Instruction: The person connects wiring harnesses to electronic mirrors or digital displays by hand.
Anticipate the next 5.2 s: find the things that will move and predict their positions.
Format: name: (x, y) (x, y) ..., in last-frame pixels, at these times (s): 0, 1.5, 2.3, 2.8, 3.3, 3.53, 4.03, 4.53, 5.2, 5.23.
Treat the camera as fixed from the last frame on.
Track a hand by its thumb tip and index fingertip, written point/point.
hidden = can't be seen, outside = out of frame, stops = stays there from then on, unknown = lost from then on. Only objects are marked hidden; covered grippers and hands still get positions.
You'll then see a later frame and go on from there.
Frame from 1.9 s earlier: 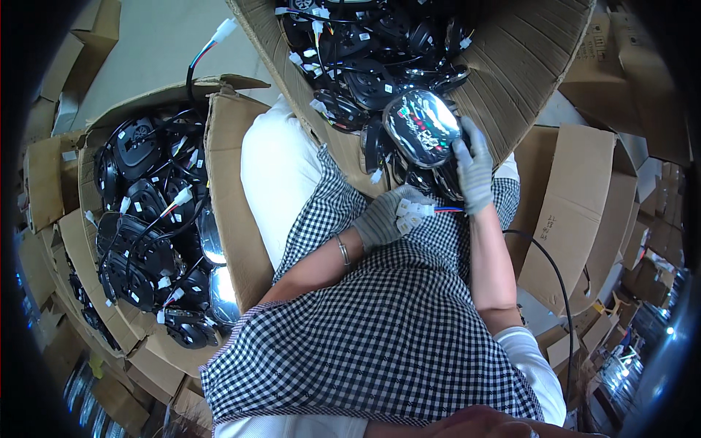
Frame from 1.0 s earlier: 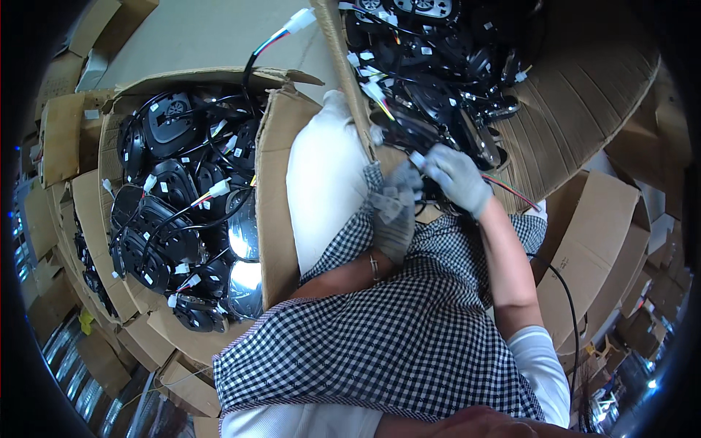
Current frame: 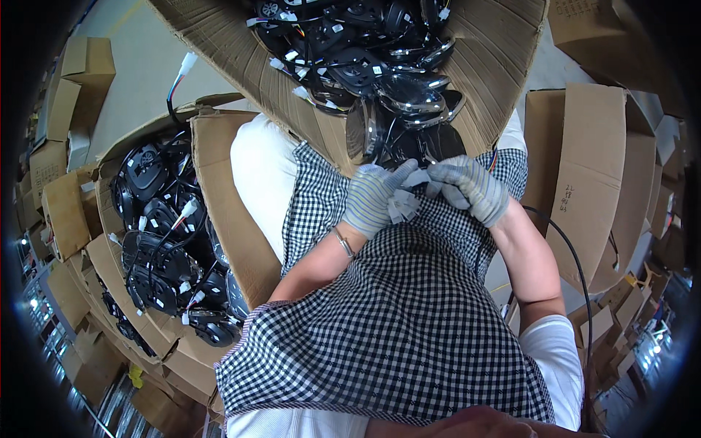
white test plug with coloured wires: (425, 175) (435, 49) (428, 155) (416, 178) (433, 200) (423, 108) (332, 72) (390, 167) (432, 191) (432, 194)
large bunch of black wired displays: (405, 137) (394, 127) (376, 125) (385, 125) (386, 128) (381, 121) (373, 121) (380, 118) (387, 132) (386, 132)
left hand: (405, 194)/(411, 161) (417, 181)/(423, 164) (352, 153)/(353, 136) (399, 185)/(402, 161) (408, 209)/(407, 197) (409, 189)/(407, 171) (425, 196)/(425, 177) (383, 170)/(385, 152) (412, 201)/(417, 180) (410, 204)/(416, 183)
right hand: (434, 166)/(433, 189) (437, 58)/(425, 58) (437, 159)/(420, 168) (427, 176)/(420, 199) (437, 194)/(434, 211) (441, 110)/(426, 130) (338, 72)/(342, 86) (395, 192)/(394, 186) (448, 195)/(452, 197) (447, 196)/(449, 198)

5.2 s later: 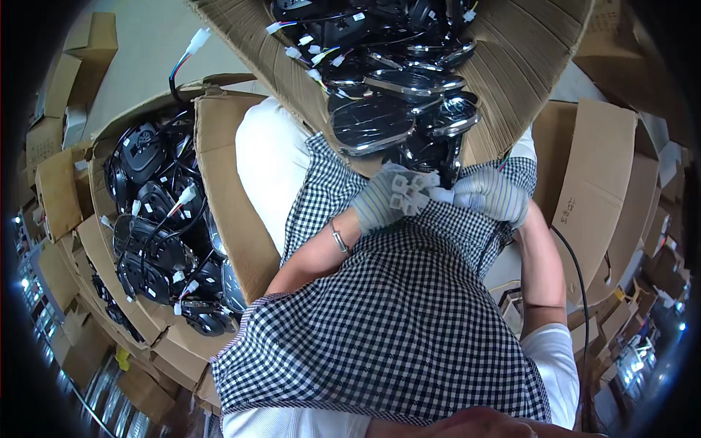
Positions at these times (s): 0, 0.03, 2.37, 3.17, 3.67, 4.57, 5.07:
white test plug with coloured wires: (441, 195) (440, 198) (422, 151) (430, 211) (425, 201) (421, 191) (477, 232)
large bunch of black wired displays: (400, 129) (397, 128) (399, 101) (399, 125) (407, 119) (403, 106) (362, 140)
left hand: (419, 203)/(426, 182) (416, 205)/(423, 184) (382, 164)/(396, 140) (384, 158)/(386, 150) (383, 167)/(392, 159) (396, 177)/(405, 168) (291, 46)/outside
right hand: (458, 201)/(461, 203) (456, 202)/(458, 203) (419, 156)/(419, 155) (445, 209)/(438, 232) (437, 196)/(435, 222) (435, 197)/(429, 216) (488, 238)/(473, 243)

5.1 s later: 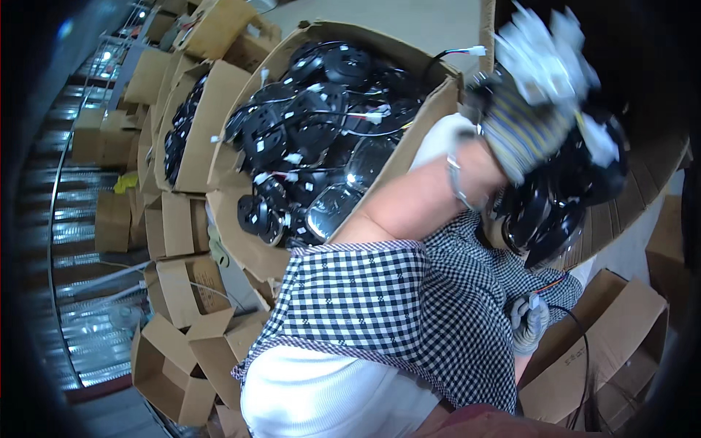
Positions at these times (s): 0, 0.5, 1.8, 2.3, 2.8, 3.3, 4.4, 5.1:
white test plug with coloured wires: (533, 300) (527, 278) (510, 259) (527, 241) (530, 254) (539, 262) (483, 203) (515, 178)
large bunch of black wired displays: (553, 170) (299, 131) (285, 118) stops
small bunch of black wired displays: hidden hidden hidden hidden (535, 112) (550, 165) (518, 205) (527, 207)
left hand: (564, 113)/(571, 84) (230, 105)/(227, 78) (311, 184)/(309, 165) (527, 153)/(532, 152) (501, 87)/(510, 88) (549, 227)/(548, 220) (497, 282)/(505, 279) (502, 265)/(508, 260)
right hand: (541, 306)/(524, 310) (534, 284)/(519, 288) (519, 263)/(502, 271) (535, 250)/(515, 259) (535, 259)/(521, 267) (546, 273)/(528, 276) (485, 205)/(486, 201) (514, 187)/(512, 185)

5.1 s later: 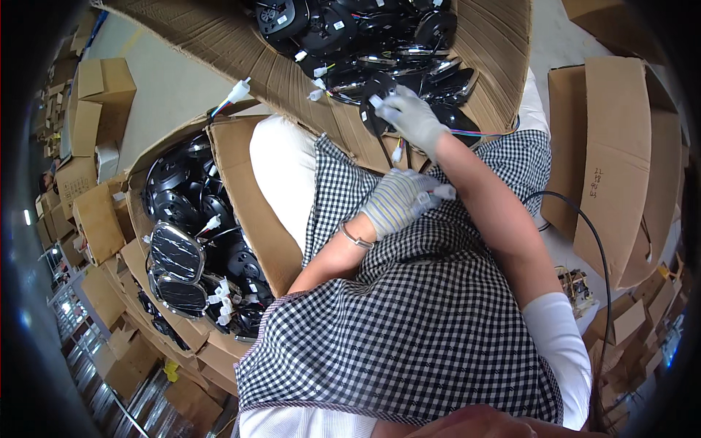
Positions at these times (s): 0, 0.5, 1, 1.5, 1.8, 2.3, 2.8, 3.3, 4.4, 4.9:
white test plug with coloured wires: (377, 103) (355, 109) (432, 110) (458, 166) (463, 178) (468, 181) (469, 176) (488, 160) (467, 188) (467, 187)
small bunch of black wired displays: (411, 118) (407, 112) (419, 104) (429, 109) (424, 109) (421, 110) stops
left hand: (435, 196)/(438, 184) (440, 207)/(444, 199) (433, 166)/(437, 161) (433, 171)/(438, 153) (435, 176)/(438, 160) (432, 184)/(441, 169) (440, 184)/(443, 169) (439, 178)/(440, 163) (442, 194)/(444, 182) (441, 193)/(441, 181)
right hand: (383, 112)/(382, 110) (360, 108)/(368, 102) (437, 122)/(440, 109) (467, 168)/(447, 176) (466, 179)/(445, 190) (461, 184)/(445, 196) (455, 181)/(447, 190) (492, 166)/(487, 166) (476, 190)/(474, 191) (476, 192)/(475, 190)

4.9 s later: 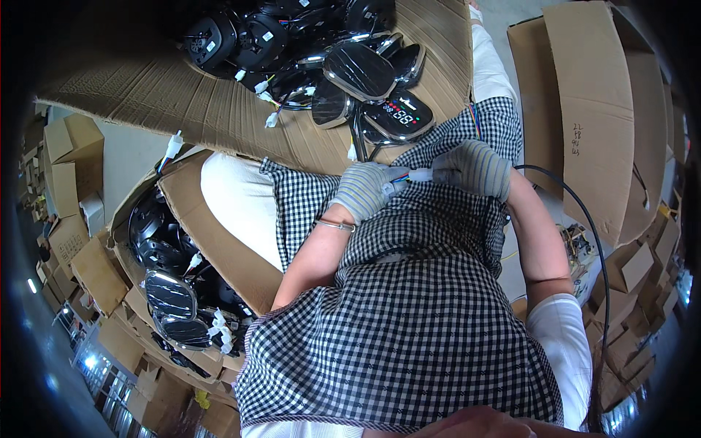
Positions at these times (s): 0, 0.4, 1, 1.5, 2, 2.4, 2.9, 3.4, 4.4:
white test plug with coloured wires: (429, 174) (433, 153) (392, 181) (388, 180) (429, 162) (366, 133) (373, 135) (427, 169) (404, 173)
small bunch of black wired displays: (367, 101) (368, 100) (370, 100) (368, 99) (313, 114) (153, 266) (167, 264) (180, 262) (180, 262)
bunch of black displays with white plugs: hidden hidden hidden hidden hidden hidden (370, 62) (389, 81) (365, 90)
left hand: (405, 184)/(403, 171) (404, 177)/(400, 167) (393, 170)/(394, 154) (391, 171)/(394, 156) (201, 135)/(208, 98) (123, 416)/(119, 400) (219, 228)/(199, 212) (423, 174)/(420, 149) (403, 175)/(402, 162)
right hand: (439, 177)/(439, 175) (442, 164)/(437, 159) (396, 189)/(392, 192) (388, 183)/(388, 189) (440, 172)/(423, 177) (372, 143)/(369, 139) (367, 129)/(367, 131) (433, 174)/(423, 165) (409, 169)/(414, 191)

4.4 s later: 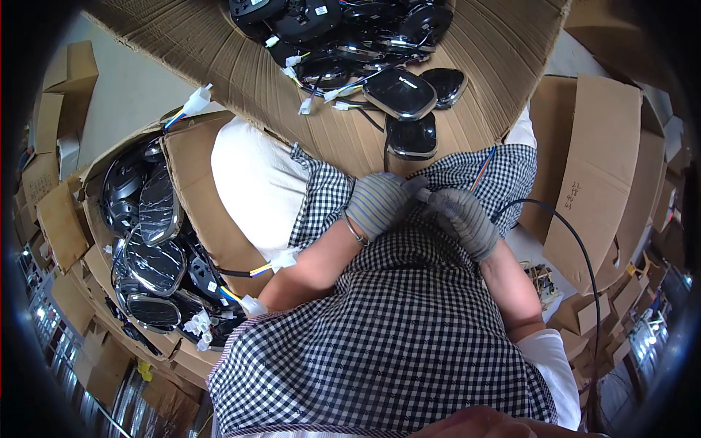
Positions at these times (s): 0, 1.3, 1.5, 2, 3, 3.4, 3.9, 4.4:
white test plug with coloured wires: (425, 196) (421, 164) (443, 155) (432, 181) (406, 80) (399, 171) (430, 163) (435, 177)
bunch of black displays with white plugs: (401, 99) (388, 101) (391, 104) (396, 110) (390, 106) (413, 108) (417, 111) (417, 113)
left hand: (416, 195)/(417, 181) (380, 144)/(388, 125) (395, 153)/(397, 135) (414, 181)/(414, 168) (401, 154)/(402, 147) (390, 143)/(392, 121) (417, 166)/(415, 148) (425, 184)/(420, 165)
right hand: (433, 193)/(429, 215) (423, 170)/(418, 171) (453, 160)/(436, 174) (438, 185)/(434, 184) (419, 84)/(421, 87) (411, 174)/(409, 171) (441, 168)/(439, 171) (443, 181)/(441, 188)

